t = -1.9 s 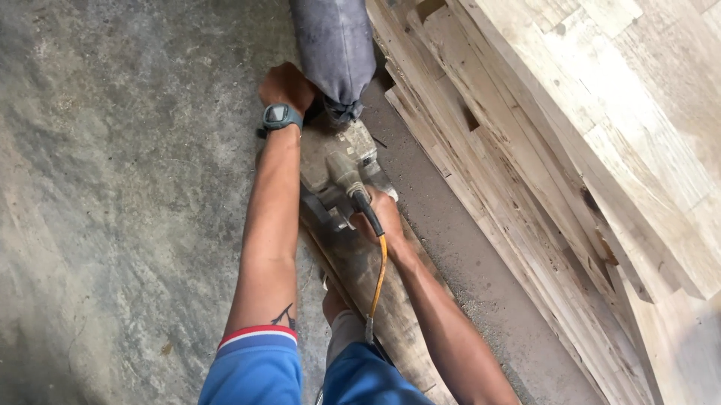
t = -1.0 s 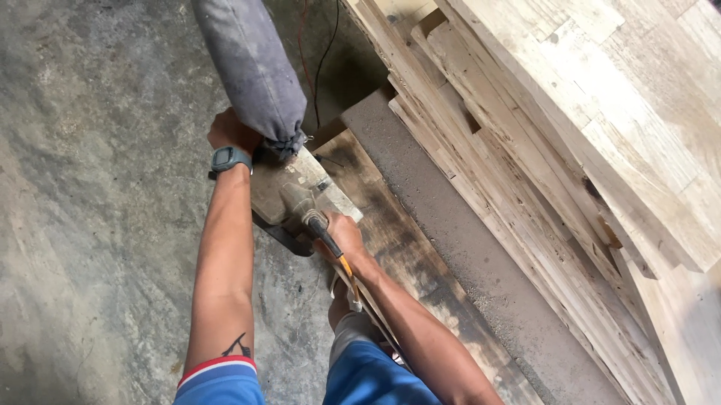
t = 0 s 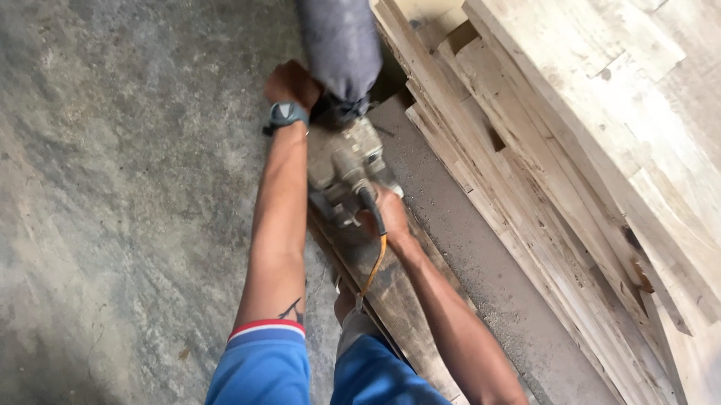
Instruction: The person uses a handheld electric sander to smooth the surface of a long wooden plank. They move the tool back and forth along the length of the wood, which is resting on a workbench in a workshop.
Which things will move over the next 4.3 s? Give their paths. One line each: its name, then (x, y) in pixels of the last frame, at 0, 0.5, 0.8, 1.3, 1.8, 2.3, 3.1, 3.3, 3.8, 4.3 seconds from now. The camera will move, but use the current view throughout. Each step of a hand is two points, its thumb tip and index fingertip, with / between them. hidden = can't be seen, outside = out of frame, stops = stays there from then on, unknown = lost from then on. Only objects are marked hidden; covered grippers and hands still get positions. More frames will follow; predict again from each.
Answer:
electric belt sander with gray dust bag: (341, 150) (380, 145) (367, 154) (332, 160) (293, 177) (297, 176) (378, 152) (381, 167) (429, 270) (435, 301)
left hand: (314, 83)/(303, 82) (364, 70)/(351, 76) (348, 83)/(338, 82) (297, 94)/(293, 97) (255, 103)/(251, 114) (260, 108)/(256, 110) (364, 80)/(348, 79) (366, 88)/(355, 96) (400, 198)/(397, 203) (423, 236)/(406, 223)
right hand: (361, 202)/(360, 202) (390, 209)/(396, 203) (379, 210)/(382, 204) (347, 230)/(352, 218) (320, 235)/(321, 225) (323, 237)/(326, 225) (388, 212)/(394, 201) (396, 232)/(398, 223) (447, 331)/(454, 325) (459, 358)/(461, 351)

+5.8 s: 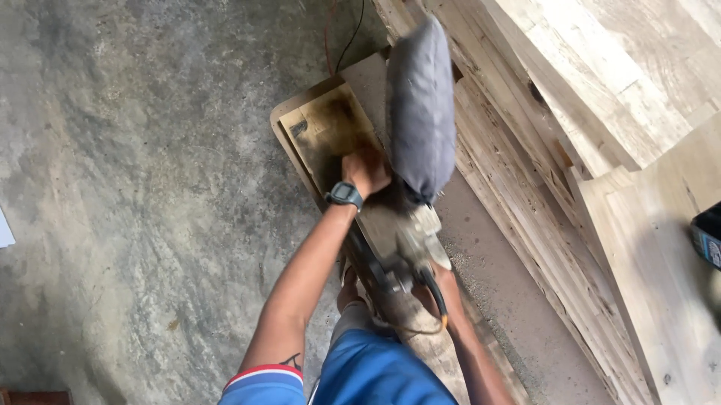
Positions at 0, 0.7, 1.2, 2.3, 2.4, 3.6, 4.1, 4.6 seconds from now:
electric belt sander with gray dust bag: (400, 230) (361, 132) (341, 118) (296, 133) (301, 127) (364, 98) (333, 100) (301, 114)
left hand: (390, 159)/(379, 146) (348, 71)/(341, 73) (329, 62)/(321, 62) (270, 65)/(269, 79) (279, 61)/(276, 74) (357, 40)/(347, 44) (320, 39)/(312, 53) (276, 45)/(273, 57)
right hand: (417, 286)/(422, 278) (368, 184)/(374, 179) (343, 152)/(351, 165) (312, 182)/(317, 179) (314, 184)/(318, 176) (372, 153)/(379, 147) (339, 137)/(342, 145) (314, 168)/(321, 162)

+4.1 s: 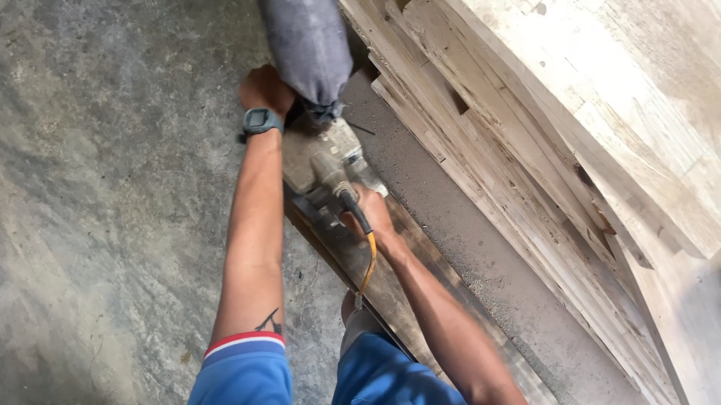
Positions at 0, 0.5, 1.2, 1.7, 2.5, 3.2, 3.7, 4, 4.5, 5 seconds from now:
electric belt sander with gray dust bag: (319, 151) (283, 168) (281, 190) (317, 229) (272, 183) (310, 128) (334, 125) (322, 132) (291, 153) (261, 170)
left hand: (288, 75)/(281, 92) (238, 96)/(237, 107) (238, 120)/(237, 133) (281, 164)/(277, 175) (224, 117)/(222, 124) (273, 53)/(271, 63) (306, 53)/(298, 55) (289, 58)/(283, 67) (253, 78)/(248, 92) (210, 103)/(211, 115)
right hand: (336, 201)/(340, 207) (310, 226)/(316, 215) (314, 247)/(316, 235) (352, 287)/(354, 271) (307, 229)/(307, 234) (333, 178)/(334, 177) (356, 182)/(356, 166) (345, 190)/(348, 179) (318, 205)/(318, 201) (292, 226)/(297, 217)

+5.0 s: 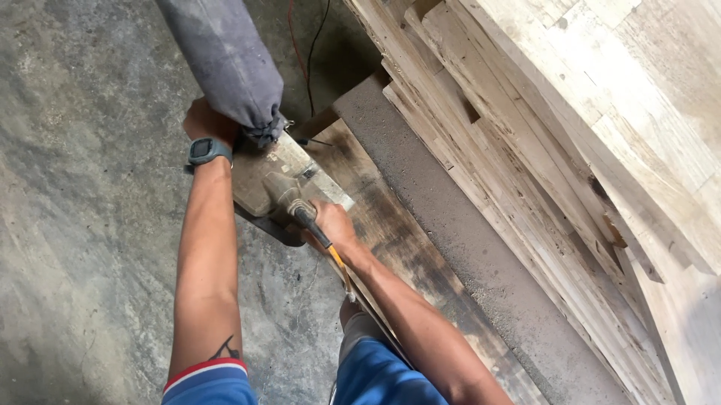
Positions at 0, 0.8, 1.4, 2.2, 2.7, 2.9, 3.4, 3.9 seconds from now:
electric belt sander with gray dust bag: (272, 172) (303, 135) (345, 136) (403, 234) (402, 238) (377, 202) (353, 162) (426, 273)
left hand: (224, 103)/(225, 115) (266, 58)/(263, 76) (316, 63)/(308, 71) (369, 153)/(364, 155) (383, 149)/(344, 132) (353, 131)/(333, 109) (328, 93)/(310, 66) (404, 207)/(396, 190)
right hand: (300, 230)/(305, 220) (325, 190)/(325, 186) (356, 196)/(365, 184) (418, 294)/(424, 285) (424, 297)/(428, 290) (403, 258)/(406, 255) (371, 219)/(384, 219) (444, 335)/(449, 313)

